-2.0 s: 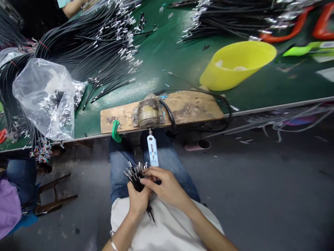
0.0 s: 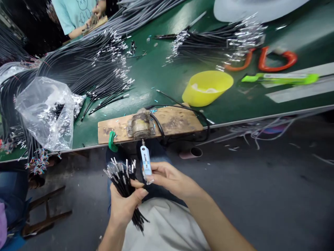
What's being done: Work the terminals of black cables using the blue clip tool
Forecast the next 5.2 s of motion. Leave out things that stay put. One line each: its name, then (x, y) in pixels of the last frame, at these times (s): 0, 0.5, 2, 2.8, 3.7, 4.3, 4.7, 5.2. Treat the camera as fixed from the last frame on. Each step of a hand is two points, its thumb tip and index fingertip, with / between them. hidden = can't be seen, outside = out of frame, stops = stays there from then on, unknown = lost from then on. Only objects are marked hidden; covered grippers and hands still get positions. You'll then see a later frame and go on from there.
bundle of black cables with metal terminals: (126, 190) (125, 189) (132, 199) (130, 197) (125, 194) (126, 196) (131, 200) (128, 198)
left hand: (146, 186)/(139, 188) (147, 180)/(143, 181) (143, 191)/(143, 201) (143, 189)/(141, 196) (147, 187)/(143, 187) (145, 188)/(143, 190) (145, 194)/(140, 193) (137, 186)/(138, 194)
right hand: (144, 176)/(145, 180) (145, 145)/(134, 159) (139, 180)/(140, 186) (141, 182)/(145, 189) (151, 146)/(134, 151) (158, 158)/(149, 162) (140, 182)/(141, 189) (147, 176)/(139, 187)

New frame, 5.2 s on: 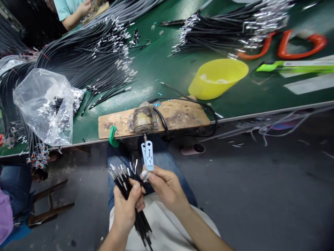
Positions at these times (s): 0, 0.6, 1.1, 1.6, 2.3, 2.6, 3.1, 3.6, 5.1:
bundle of black cables with metal terminals: (128, 193) (129, 193) (129, 191) (129, 187) (126, 185) (124, 188) (135, 193) (130, 190) (124, 185)
left hand: (138, 182)/(139, 189) (143, 182)/(142, 190) (141, 180)/(141, 187) (148, 185)/(145, 186) (146, 177)/(143, 179) (140, 179)/(139, 172) (149, 192)/(147, 196) (141, 182)/(142, 190) (150, 179)/(143, 181)
right hand: (148, 172)/(140, 182) (150, 175)/(149, 180) (150, 176)/(153, 167) (152, 169)/(155, 176) (157, 137)/(145, 154) (152, 159)/(154, 168) (139, 179)/(146, 192) (148, 172)/(142, 178) (159, 135)/(146, 153)

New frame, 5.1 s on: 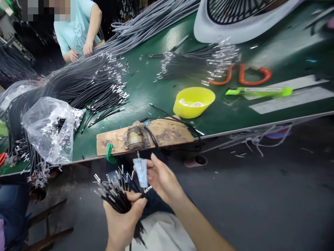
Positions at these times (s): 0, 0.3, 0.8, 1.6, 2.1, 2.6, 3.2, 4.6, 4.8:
bundle of black cables with metal terminals: (122, 204) (122, 211) (126, 209) (127, 211) (123, 207) (121, 210) (122, 206) (126, 211) (128, 211)
left hand: (145, 198)/(139, 200) (144, 204)/(141, 203) (141, 200)/(141, 203) (139, 200)/(138, 208) (136, 196)/(136, 207) (142, 206)/(138, 207) (143, 200)/(140, 202) (137, 202)/(139, 214) (143, 206)/(141, 213)
right hand: (149, 154)/(140, 170) (152, 181)/(153, 197) (135, 190)/(137, 200) (139, 190)/(139, 195) (145, 199)/(144, 197) (144, 162)/(135, 171) (152, 162)/(142, 170) (142, 196)/(140, 201) (143, 191)/(146, 204)

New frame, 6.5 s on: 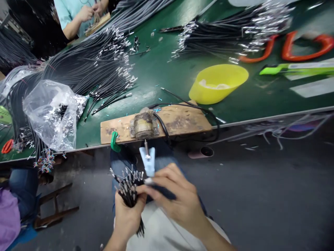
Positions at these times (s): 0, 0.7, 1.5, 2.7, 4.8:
bundle of black cables with metal terminals: (129, 197) (129, 195) (126, 195) (135, 198) (126, 187)
left hand: (147, 190)/(150, 188) (139, 186)/(143, 196) (146, 194)/(143, 194) (153, 195)/(150, 203) (148, 184)/(146, 186)
right hand: (149, 183)/(149, 187) (148, 179)/(143, 183) (150, 154)/(152, 164) (139, 185)/(137, 191) unknown

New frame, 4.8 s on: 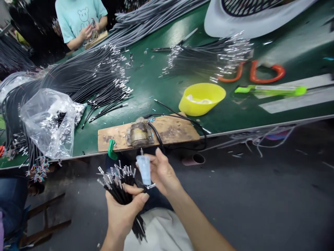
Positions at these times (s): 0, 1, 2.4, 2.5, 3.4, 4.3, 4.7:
bundle of black cables with metal terminals: (124, 197) (126, 202) (123, 208) (127, 208) stops
left hand: (145, 193)/(143, 195) (137, 196)/(138, 206) (141, 200)/(144, 198) (143, 203)/(149, 208) (144, 203)/(140, 205) (142, 200)/(140, 210) (136, 197)/(130, 204)

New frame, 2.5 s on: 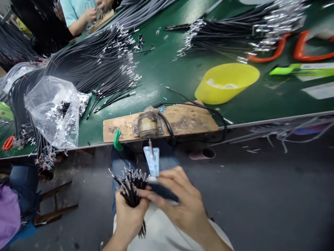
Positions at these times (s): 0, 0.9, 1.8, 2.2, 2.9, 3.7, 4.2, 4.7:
bundle of black cables with metal terminals: (132, 197) (134, 199) (134, 197) (132, 198) (130, 193) (124, 191) (128, 190) (136, 196)
left hand: (148, 194)/(154, 199) (150, 194)/(145, 195) (147, 191)/(145, 200) (141, 188)/(134, 194) (145, 184)/(145, 195) (148, 188)/(143, 188) (152, 187)/(147, 188) (157, 198)/(153, 204)
right hand: (150, 188)/(150, 188) (153, 183)/(155, 192) (157, 183)/(157, 190) (154, 175)/(154, 183) (151, 187)/(150, 183) (148, 146)/(149, 160) (167, 146)/(159, 163) (144, 188)/(143, 192)

